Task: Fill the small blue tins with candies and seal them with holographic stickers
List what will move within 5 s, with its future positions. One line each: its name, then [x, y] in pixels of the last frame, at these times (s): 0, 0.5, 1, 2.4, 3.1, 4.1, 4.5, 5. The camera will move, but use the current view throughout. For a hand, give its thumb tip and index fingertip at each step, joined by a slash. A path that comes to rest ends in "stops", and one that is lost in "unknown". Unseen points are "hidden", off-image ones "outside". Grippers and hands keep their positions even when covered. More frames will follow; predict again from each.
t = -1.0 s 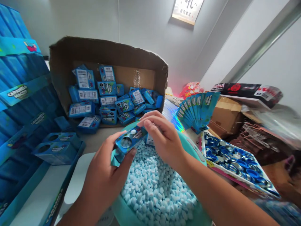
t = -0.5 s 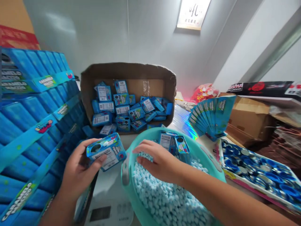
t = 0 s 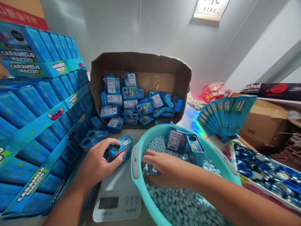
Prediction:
small blue candy tin: [120, 149] [123, 154] [123, 154] [122, 151] [131, 149] [140, 151] [146, 141] [140, 143]
left hand: [122, 153]/[119, 144] [112, 143]/[107, 136] [103, 136]/[100, 131] [124, 161]/[123, 141] [129, 158]/[142, 153] [128, 159]/[146, 152] [122, 151]/[124, 132] [122, 152]/[126, 139]
right hand: [147, 181]/[141, 172] [154, 182]/[149, 180] [155, 185]/[148, 180] [150, 167]/[150, 163] [149, 164]/[149, 159] [142, 152]/[143, 148] [150, 147]/[151, 129] [146, 153]/[144, 133]

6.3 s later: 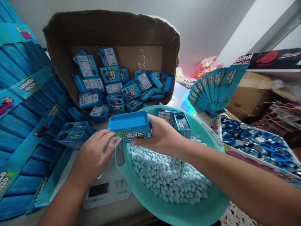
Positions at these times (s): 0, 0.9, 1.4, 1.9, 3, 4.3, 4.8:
small blue candy tin: [130, 126] [130, 134] [137, 115] [129, 133] [119, 149] [142, 113] [144, 112]
right hand: [133, 142]/[132, 126] [137, 145]/[138, 134] [134, 129]/[137, 117] [139, 140]/[138, 129] [138, 147]/[128, 137] [131, 131]/[133, 113] [134, 133]/[133, 117]

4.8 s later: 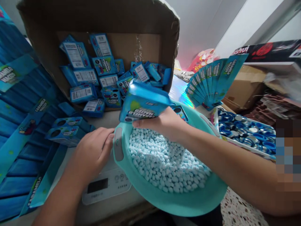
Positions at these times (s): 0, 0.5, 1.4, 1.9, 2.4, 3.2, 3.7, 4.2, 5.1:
small blue candy tin: [143, 104] [130, 115] [94, 125] [97, 138] [96, 139] [96, 139] [94, 126] [108, 130] [101, 129]
left hand: [114, 136]/[119, 131] [115, 137]/[119, 128] [102, 135]/[95, 122] [99, 139]/[95, 126] [56, 130]/[42, 116] [86, 128]/[80, 119] [100, 136]/[90, 118] [110, 143]/[124, 138] [103, 142]/[118, 136]
right hand: [133, 126]/[131, 110] [132, 130]/[134, 114] [131, 125]/[128, 125] [147, 163]/[141, 148] [147, 151]/[144, 152] [137, 150]/[131, 141] [139, 159]/[132, 145] stops

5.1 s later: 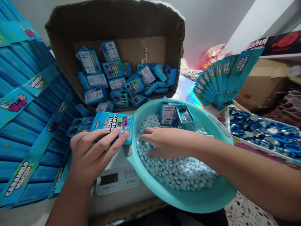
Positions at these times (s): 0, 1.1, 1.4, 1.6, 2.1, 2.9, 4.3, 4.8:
small blue candy tin: [113, 127] [116, 129] [115, 130] [116, 130] [108, 133] [109, 137] [109, 137] [107, 126]
left hand: [114, 139]/[127, 133] [117, 142]/[132, 138] [116, 142]/[128, 134] [111, 142]/[114, 129] [108, 137]/[100, 125] [82, 124]/[79, 122] [115, 148]/[107, 120] [113, 137]/[107, 120]

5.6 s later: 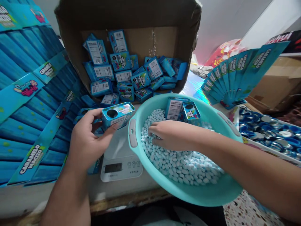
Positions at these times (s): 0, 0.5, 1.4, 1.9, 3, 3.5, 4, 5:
small blue candy tin: [118, 117] [114, 129] [114, 129] [114, 130] [85, 133] [88, 129] stops
small blue candy tin: [191, 113] [191, 113] [191, 113] [191, 113] [191, 113] [185, 101] [162, 114] [110, 142]
left hand: [118, 126]/[108, 111] [104, 120]/[93, 102] [86, 113]/[85, 104] [108, 139]/[111, 126] [75, 135]/[82, 124] [100, 126]/[71, 111] [98, 125]/[73, 114] [84, 114]/[105, 114]

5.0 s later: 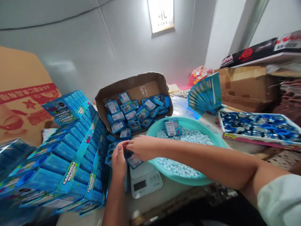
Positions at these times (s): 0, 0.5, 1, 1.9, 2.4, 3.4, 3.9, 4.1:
small blue candy tin: [135, 161] [135, 155] stops
left hand: [120, 144]/[129, 143] [122, 134]/[121, 130] [121, 140]/[126, 142] [117, 139]/[116, 134] [115, 140]/[117, 136] [115, 142]/[108, 134] [117, 142]/[116, 136] [118, 142]/[118, 137]

